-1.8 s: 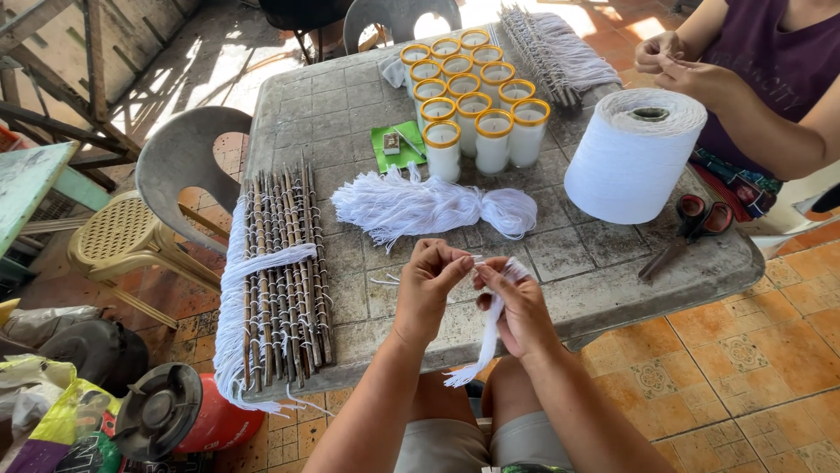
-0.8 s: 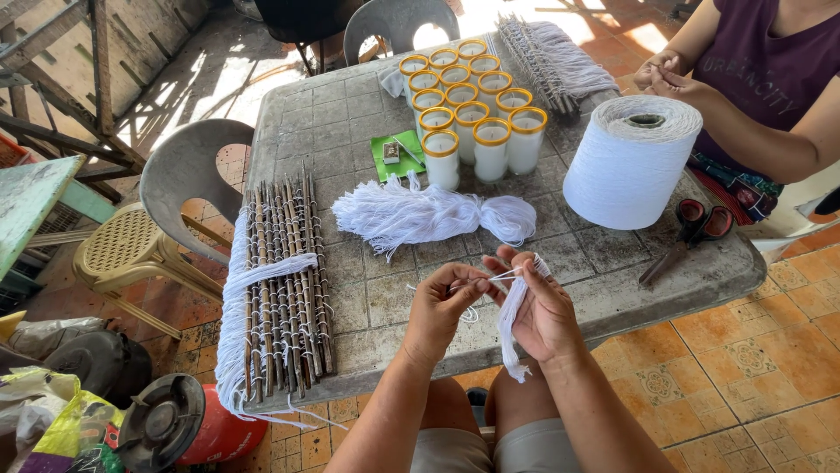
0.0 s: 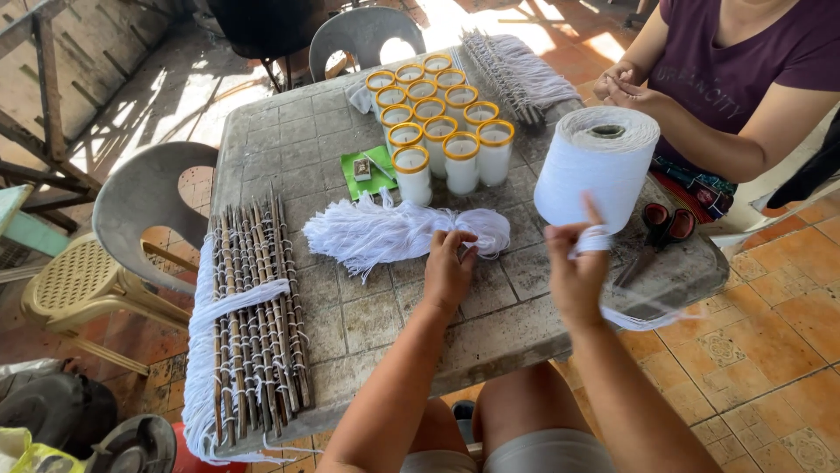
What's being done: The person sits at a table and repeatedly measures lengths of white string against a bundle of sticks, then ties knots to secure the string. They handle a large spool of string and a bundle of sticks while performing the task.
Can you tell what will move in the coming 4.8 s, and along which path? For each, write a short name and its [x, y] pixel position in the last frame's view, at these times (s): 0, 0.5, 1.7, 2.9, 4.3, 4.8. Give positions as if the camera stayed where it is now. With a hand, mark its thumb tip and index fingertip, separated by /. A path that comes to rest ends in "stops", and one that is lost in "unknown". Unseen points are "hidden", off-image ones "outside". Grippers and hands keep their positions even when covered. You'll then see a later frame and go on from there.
small bunch of white strings: [593, 244] [573, 295] [570, 292] [576, 296] [665, 268] [628, 267]
single white string: hidden hidden hidden hidden [574, 227] [538, 253]
left hand: [473, 249]/[472, 240] [475, 249]/[473, 235] [479, 247]/[479, 247] [457, 242]/[462, 244] [474, 238]/[471, 218] [471, 252]/[477, 252]
right hand: [551, 225]/[587, 198] [495, 241]/[501, 234] [484, 251]/[486, 240] [486, 249]/[489, 249] [643, 213]/[643, 211] [589, 268]/[588, 259]

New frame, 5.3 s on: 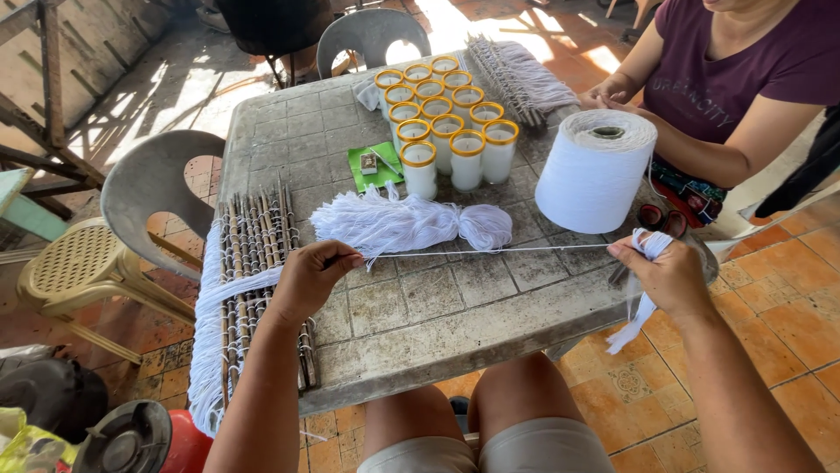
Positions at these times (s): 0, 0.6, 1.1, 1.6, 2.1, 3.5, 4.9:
small bunch of white strings: [650, 256] [586, 265] [650, 295] [491, 263] [492, 274] [551, 310] [489, 277]
single white string: [492, 251] [458, 280] [539, 250] [560, 252] [460, 295] [454, 278] [450, 281]
left hand: [359, 260]/[360, 260] [359, 269]/[358, 260] [430, 271]/[443, 270] [443, 258]/[446, 261] [463, 283]/[459, 238] [359, 289]/[357, 291] [454, 287]/[454, 273]
right hand: [615, 246]/[618, 248] [555, 273]/[558, 265] [625, 249]/[631, 247] [457, 287]/[460, 242] [464, 287]/[464, 285] [542, 261]/[540, 265] [452, 279]/[452, 276]

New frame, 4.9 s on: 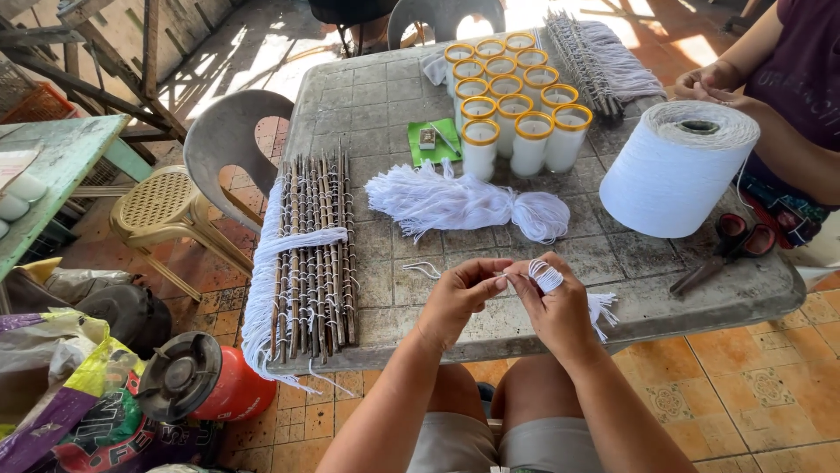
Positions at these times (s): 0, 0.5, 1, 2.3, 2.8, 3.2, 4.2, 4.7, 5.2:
small bunch of white strings: [549, 277] [557, 280] [513, 316] [564, 281] [534, 287] [535, 296] [595, 302] [587, 316] [601, 303]
single white string: [505, 275] [513, 273] [505, 283] [512, 268] [512, 273] [529, 274] [573, 279] [533, 268] [568, 270]
left hand: [509, 282]/[510, 267] [508, 274]/[506, 271] [518, 287]/[517, 281] [509, 270]/[506, 272] [519, 272]/[515, 274] [522, 277]/[521, 274] [527, 291]/[527, 287] [488, 253]/[491, 254] [501, 269]/[503, 267]
right hand: [509, 274]/[509, 271] [520, 270]/[520, 268] [509, 282]/[500, 286] [529, 276]/[521, 273] [524, 269]/[516, 286] [552, 261]/[550, 279] [654, 261]/[628, 243] [626, 274]/[619, 322] [681, 284]/[655, 291]

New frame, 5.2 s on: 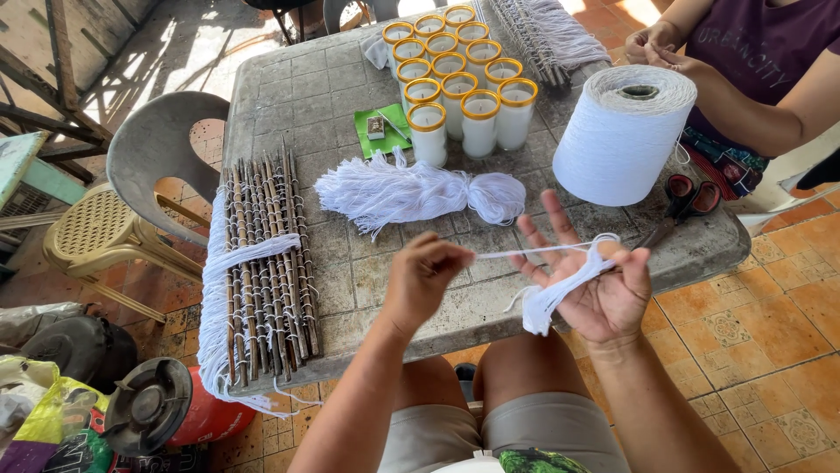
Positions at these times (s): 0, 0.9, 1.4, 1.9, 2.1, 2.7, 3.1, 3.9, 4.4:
small bunch of white strings: [567, 282] [587, 259] [569, 232] [717, 228] [589, 240] [590, 276] [590, 274] [591, 278] [644, 248]
single white string: hidden hidden hidden [635, 258] [563, 285] [485, 250] [486, 250] [500, 251] [518, 233]
left hand: [466, 257]/[468, 254] [476, 214]/[475, 206] [478, 202]/[472, 188] [487, 205]/[491, 191] [546, 249]/[561, 214] [374, 247]/[373, 247] [373, 250]/[374, 249] [396, 270]/[397, 268] [401, 278]/[392, 265]
right hand: [643, 254]/[618, 265] [509, 212]/[505, 183] [520, 215]/[526, 215] [631, 237]/[636, 236] [553, 247]/[553, 236] [582, 210]/[580, 214] [583, 212]/[581, 217] [597, 213]/[595, 216] [630, 199]/[637, 198]

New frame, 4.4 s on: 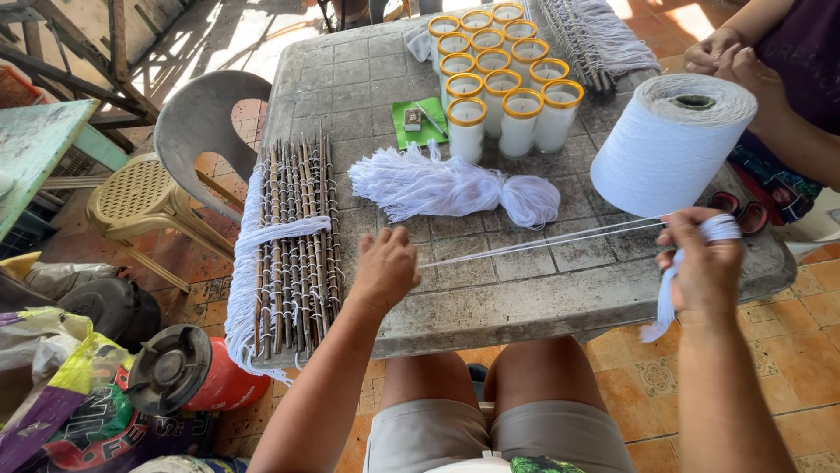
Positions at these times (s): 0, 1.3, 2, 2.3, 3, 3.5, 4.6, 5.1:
small bunch of white strings: [673, 272] [534, 303] [550, 287] [537, 280] [627, 267] [613, 257] [621, 282] [626, 296]
single white string: [541, 243] [509, 243] [513, 248] [516, 248] [587, 258] hidden hidden hidden
left hand: [416, 277]/[408, 263] [506, 246]/[503, 239] [514, 256]/[512, 251] [510, 251]/[508, 247] [529, 285]/[527, 263] [501, 218]/[504, 211] [506, 218]/[507, 196] [456, 246]/[457, 253]
right hand: [663, 219]/[671, 219] [522, 256]/[521, 257] [523, 251]/[520, 249] [545, 241]/[535, 248] [738, 188]/[752, 178] [544, 204]/[541, 198] unknown

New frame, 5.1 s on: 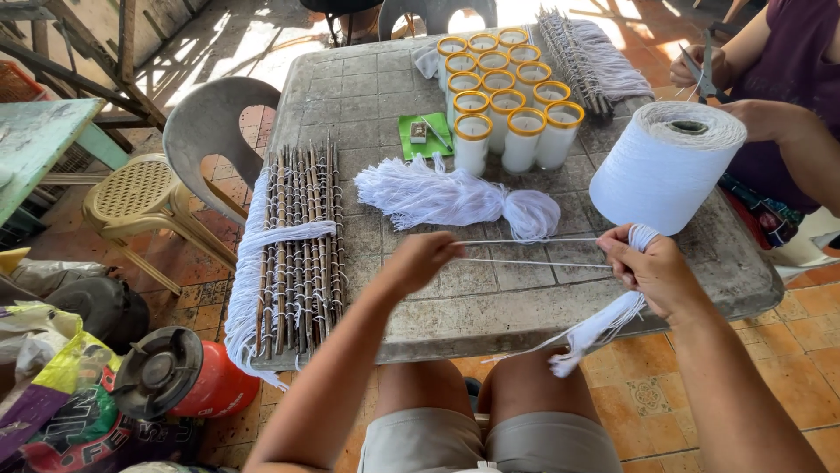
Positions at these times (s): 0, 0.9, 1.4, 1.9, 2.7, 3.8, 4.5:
small bunch of white strings: [622, 305] [632, 319] [634, 321] [652, 307] [645, 303] [606, 296] [584, 276]
single white string: [532, 250] [501, 279] [497, 282] [556, 269] [540, 278] [490, 276] [504, 285]
left hand: [461, 251]/[461, 258] [403, 262]/[400, 261] [385, 276]/[381, 275] [367, 257]/[374, 275] [472, 263]/[467, 265] [387, 279]/[374, 253] [492, 249]/[500, 241]
right hand: [603, 243]/[606, 247] [601, 274]/[603, 275] [596, 276]/[597, 279] [662, 256]/[655, 260] [620, 252]/[622, 254] [602, 263]/[593, 263] [531, 275]/[538, 271]

